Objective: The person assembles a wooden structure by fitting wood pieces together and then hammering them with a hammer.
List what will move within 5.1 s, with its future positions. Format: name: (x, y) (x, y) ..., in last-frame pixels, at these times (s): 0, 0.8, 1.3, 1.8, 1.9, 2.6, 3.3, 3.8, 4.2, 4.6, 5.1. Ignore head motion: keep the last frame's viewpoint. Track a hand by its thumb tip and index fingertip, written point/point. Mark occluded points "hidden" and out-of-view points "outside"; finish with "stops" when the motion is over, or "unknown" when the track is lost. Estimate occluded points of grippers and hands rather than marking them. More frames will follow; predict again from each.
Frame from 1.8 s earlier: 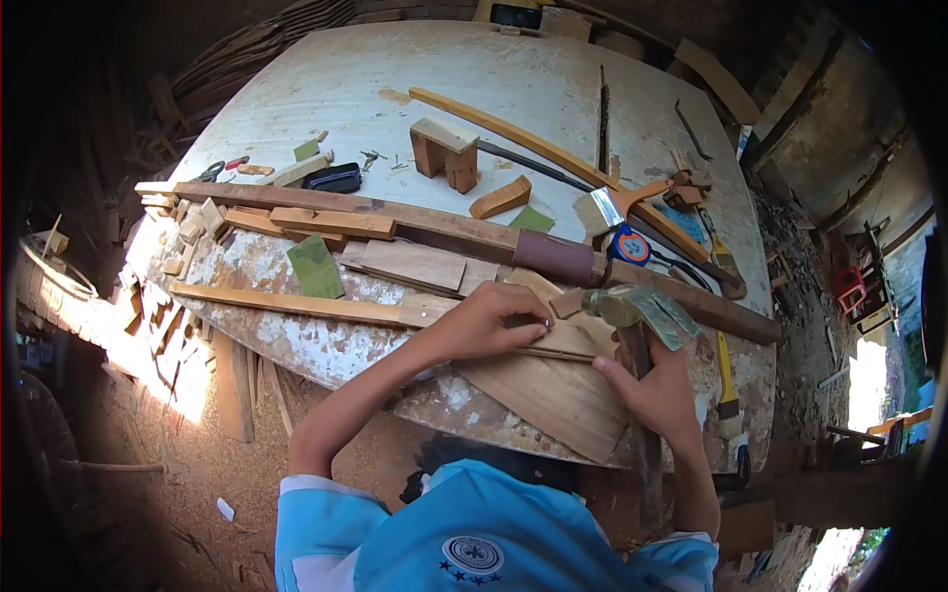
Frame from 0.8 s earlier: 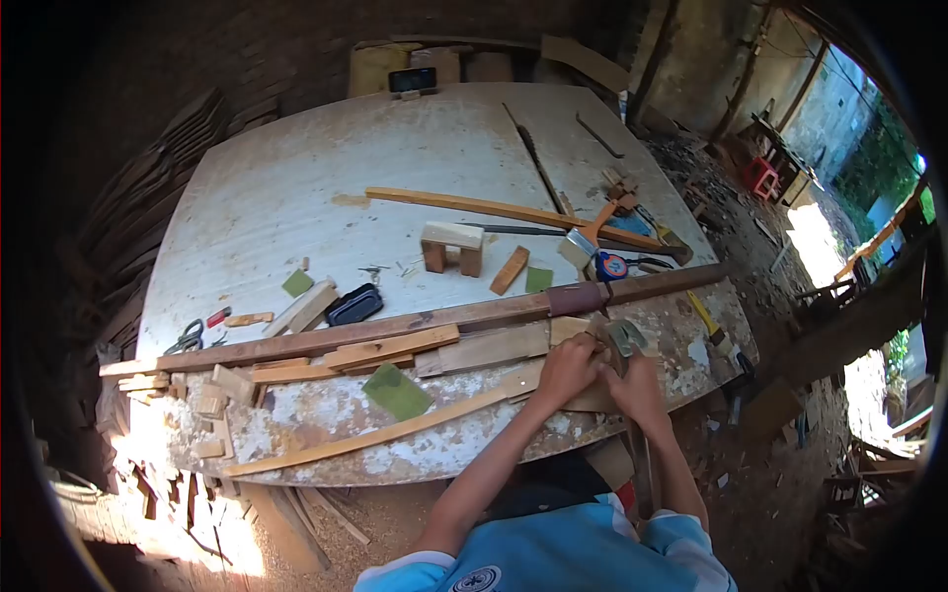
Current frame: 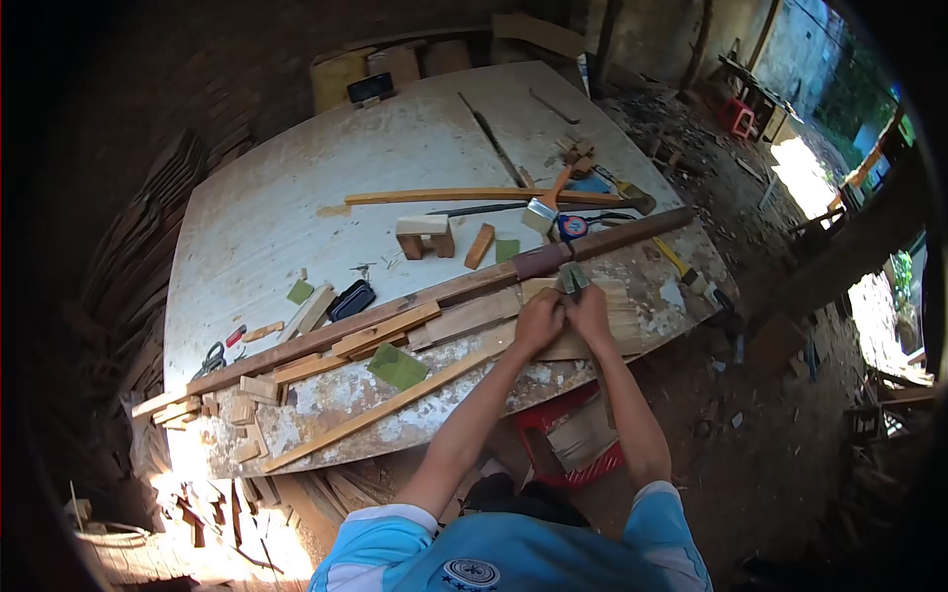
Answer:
claw hammer with dark handle: (582, 314) (755, 419) (808, 380) (823, 311) (819, 287) (798, 175) (794, 220) (806, 178) (802, 173) (797, 165) (800, 144)
long wooden strip with slats joined at one end: (481, 352) (502, 363) (764, 371) (806, 258) (809, 241) (781, 127) (761, 119) (777, 119) (783, 110) (782, 104) (776, 100)
left hand: (563, 309)/(560, 298) (514, 352)/(524, 331) (775, 374)/(762, 344) (815, 266)/(802, 249) (815, 249)/(805, 235) (789, 134)/(778, 119) (767, 124)/(760, 119) (783, 119)/(776, 120) (788, 111)/(785, 114) (784, 103)/(783, 106) (784, 104)/(781, 102)
right hand: (565, 297)/(572, 288) (742, 415)/(742, 406) (801, 370)/(802, 365) (812, 304)/(810, 292) (809, 277)/(807, 271) (789, 162)/(790, 162) (788, 215)/(788, 217) (801, 172)/(801, 173) (798, 169)/(799, 173) (794, 162)/(794, 165) (798, 143)/(797, 143)

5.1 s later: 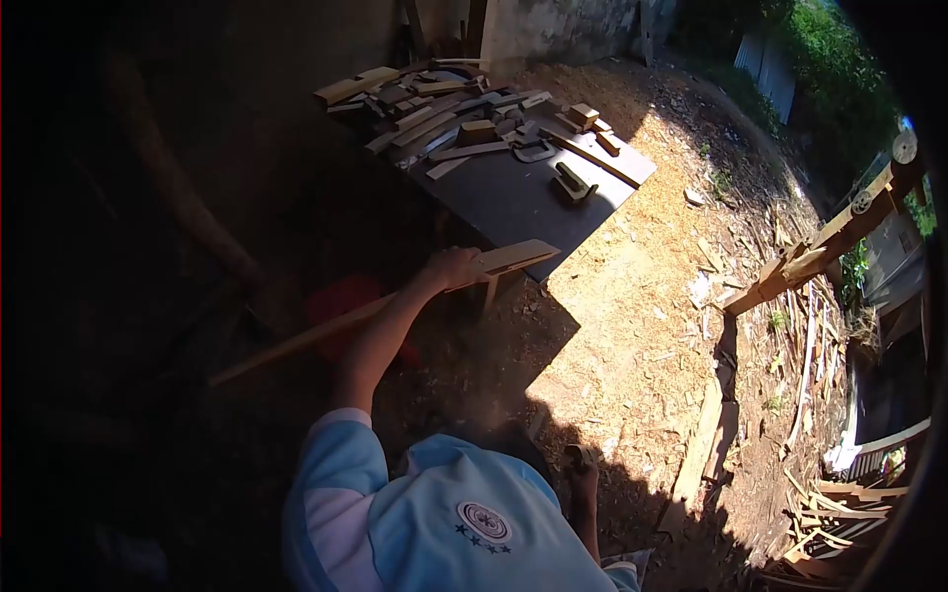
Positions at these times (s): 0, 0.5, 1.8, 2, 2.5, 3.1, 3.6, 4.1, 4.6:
claw hammer with dark handle: (576, 474) (636, 306) (590, 221) (589, 224) (591, 218) (589, 222) (616, 200) (606, 195) (601, 221)
long wooden strip with slats joined at one end: (422, 290) (487, 216) (497, 200) stops
left hand: (487, 281)/(478, 258) (536, 229)/(533, 209) (556, 197)/(555, 193) (559, 200)/(557, 198) (564, 205)/(561, 202) stops
right hand: (566, 470)/(570, 459) (627, 290)/(628, 278) (572, 191)/(573, 189) (576, 192)/(574, 201) (580, 186)/(579, 200) (577, 192)/(577, 204) (601, 175)/(600, 183) (587, 185)/(583, 175) (580, 205)/(575, 200)

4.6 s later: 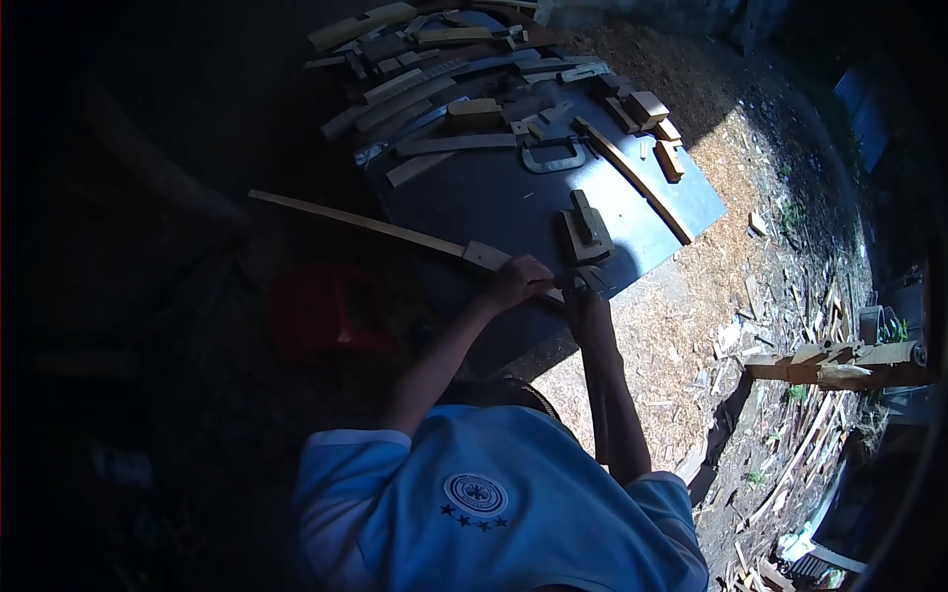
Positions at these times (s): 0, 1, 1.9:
claw hammer with dark handle: (590, 333) (589, 348) (569, 307)
long wooden strip with slats joined at one end: (450, 249) (438, 243) (432, 258)
left hand: (551, 287)/(551, 279) (514, 265)/(519, 244) (357, 261)/(357, 254)
right hand: (569, 296)/(565, 284) (575, 312)/(584, 312) (558, 264)/(577, 244)

